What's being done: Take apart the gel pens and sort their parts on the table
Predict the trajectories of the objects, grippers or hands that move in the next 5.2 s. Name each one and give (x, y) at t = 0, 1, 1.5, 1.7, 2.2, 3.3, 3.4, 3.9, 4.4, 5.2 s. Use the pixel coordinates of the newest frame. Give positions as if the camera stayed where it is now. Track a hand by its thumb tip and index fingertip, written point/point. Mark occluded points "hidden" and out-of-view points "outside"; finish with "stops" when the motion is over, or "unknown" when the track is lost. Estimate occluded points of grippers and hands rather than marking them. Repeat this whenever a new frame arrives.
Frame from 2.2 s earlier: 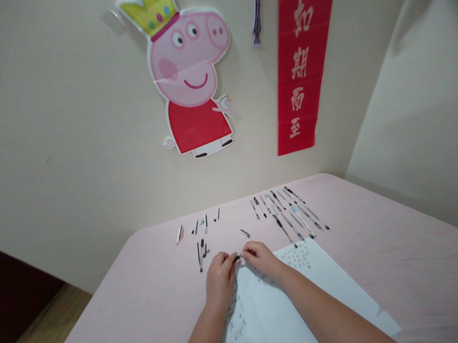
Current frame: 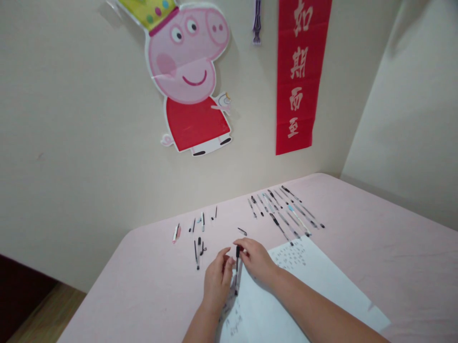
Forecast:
clear gel pen with black grip: (237, 269) (260, 222) (262, 231) (262, 245) (291, 260) (290, 267) stops
left hand: (229, 259)/(231, 251) (274, 326)/(280, 305) (277, 326)/(282, 302) stops
right hand: (243, 253)/(232, 245) (248, 231)/(249, 235) (245, 240)/(244, 241) (248, 261)/(248, 259) (276, 273)/(273, 271) (282, 282)/(279, 286) (281, 281)/(278, 285) stops

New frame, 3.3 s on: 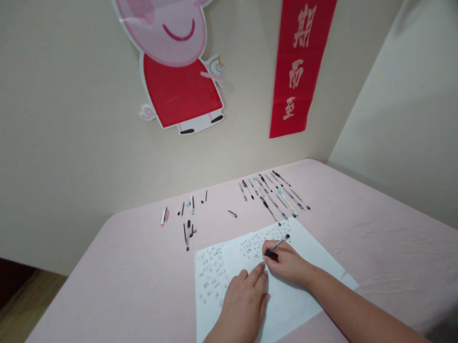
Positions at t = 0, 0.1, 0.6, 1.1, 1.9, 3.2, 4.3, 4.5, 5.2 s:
clear gel pen with black grip: (277, 245) (278, 245) (277, 245) (277, 244) (278, 244) (263, 224) (261, 217) (260, 215) (254, 216)
pen cap with black clip: (233, 213) (233, 213) (233, 213) (233, 213) (233, 213) (233, 213) hidden hidden (222, 214)
left hand: (263, 295)/(269, 274) (263, 295)/(269, 275) (263, 295)/(269, 275) (263, 295)/(269, 275) (263, 295)/(269, 275) (262, 298)/(266, 275) (232, 220)/(238, 214) (233, 220)/(236, 220) (222, 213)/(219, 212)
right hand: (269, 258)/(266, 262) (268, 257)/(265, 261) (268, 257)/(265, 259) (269, 256)/(267, 260) (270, 256)/(267, 259) (252, 223)/(253, 223) (259, 218)/(255, 215) stops

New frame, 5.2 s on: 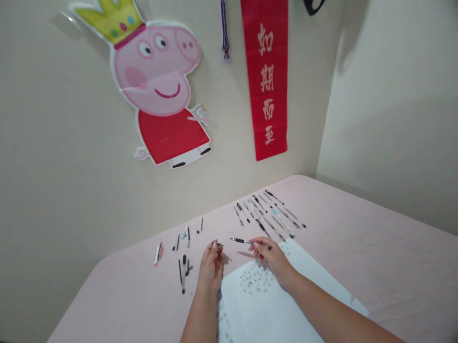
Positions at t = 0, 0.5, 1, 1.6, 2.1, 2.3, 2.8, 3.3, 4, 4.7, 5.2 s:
clear gel pen with black grip: (251, 243) (248, 248) (246, 249) (245, 252) (245, 251) (245, 251) (245, 252) (246, 251) (246, 253) (244, 255) (242, 258)
pen cap with black clip: (219, 245) (221, 244) (225, 247) stops
left hand: (218, 244)/(216, 242) (218, 245)/(216, 243) (225, 246)/(221, 245) (226, 246)/(223, 246) (226, 247)/(224, 247) (227, 247)/(224, 247) (227, 248)/(225, 247) (228, 248)/(225, 247) (228, 248)/(226, 249) (227, 246)/(225, 249) (225, 245)/(223, 245)
right hand: (254, 243)/(250, 244) (251, 247)/(248, 248) (250, 249)/(247, 249) (246, 255)/(248, 260) (248, 252)/(249, 260) (248, 252)/(249, 262) (249, 251)/(250, 262) (250, 250)/(251, 263) (249, 254)/(252, 266) (248, 255)/(249, 266) (247, 264)/(249, 272)

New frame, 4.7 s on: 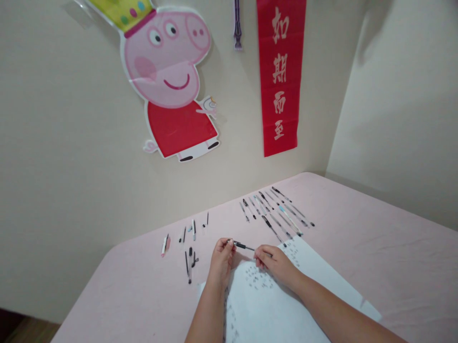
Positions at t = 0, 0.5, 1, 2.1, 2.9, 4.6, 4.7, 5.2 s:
clear gel pen with black grip: (250, 250) (248, 253) (248, 252) (241, 261) (267, 235) stops
pen cap with black clip: (235, 243) (233, 243) (235, 244) (228, 244) (259, 223) (254, 223) stops
left hand: (233, 240)/(231, 243) (231, 239)/(229, 240) (233, 240)/(231, 238) (227, 237)/(225, 236) (242, 242)/(237, 238) (243, 248)/(242, 244) (243, 253)/(245, 246) (241, 253)/(249, 245)
right hand: (254, 250)/(255, 261) (253, 259)/(254, 267) (253, 257)/(257, 270) (250, 267)/(242, 263) (269, 243)/(264, 233) (255, 269)/(249, 269) (255, 269)/(248, 268) (255, 269)/(250, 272)

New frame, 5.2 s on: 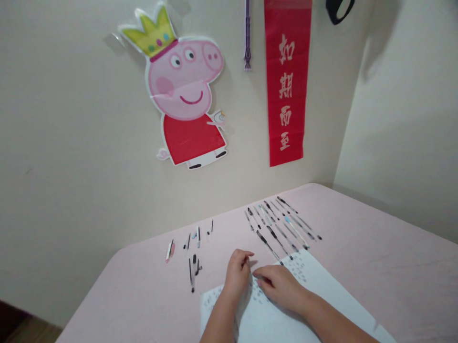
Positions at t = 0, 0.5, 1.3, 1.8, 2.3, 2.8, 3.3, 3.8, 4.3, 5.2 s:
translucent pen barrel: (208, 226) (213, 228) (222, 233) (234, 243) (231, 244) (222, 247) stops
black ink refill: (213, 226) (213, 226) (226, 233) (240, 243) (238, 246) (238, 247) (238, 247) (239, 245) (248, 247) (231, 240)
right hand: (260, 281)/(255, 285) (261, 280)/(253, 279) (261, 280)/(253, 278) (262, 280)/(253, 278) (262, 280)/(253, 279) (261, 280)/(253, 278) (261, 278)/(252, 276) (239, 266)/(235, 264) (231, 264)/(230, 265) (239, 233)/(239, 231)

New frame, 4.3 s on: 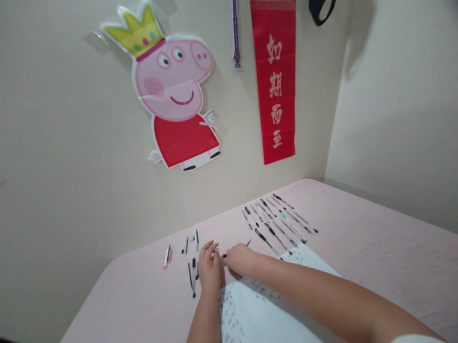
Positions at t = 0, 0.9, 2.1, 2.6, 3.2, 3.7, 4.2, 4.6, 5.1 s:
black ink refill: (247, 245) (230, 240) (222, 245) hidden hidden hidden hidden hidden hidden
small black pen end cap: (224, 255) (224, 255) (224, 255) (225, 256) (231, 252) stops
right hand: (231, 264)/(230, 264) (238, 231)/(238, 229) (230, 248)/(223, 243) (229, 264)/(222, 265) (234, 253)/(228, 251) stops

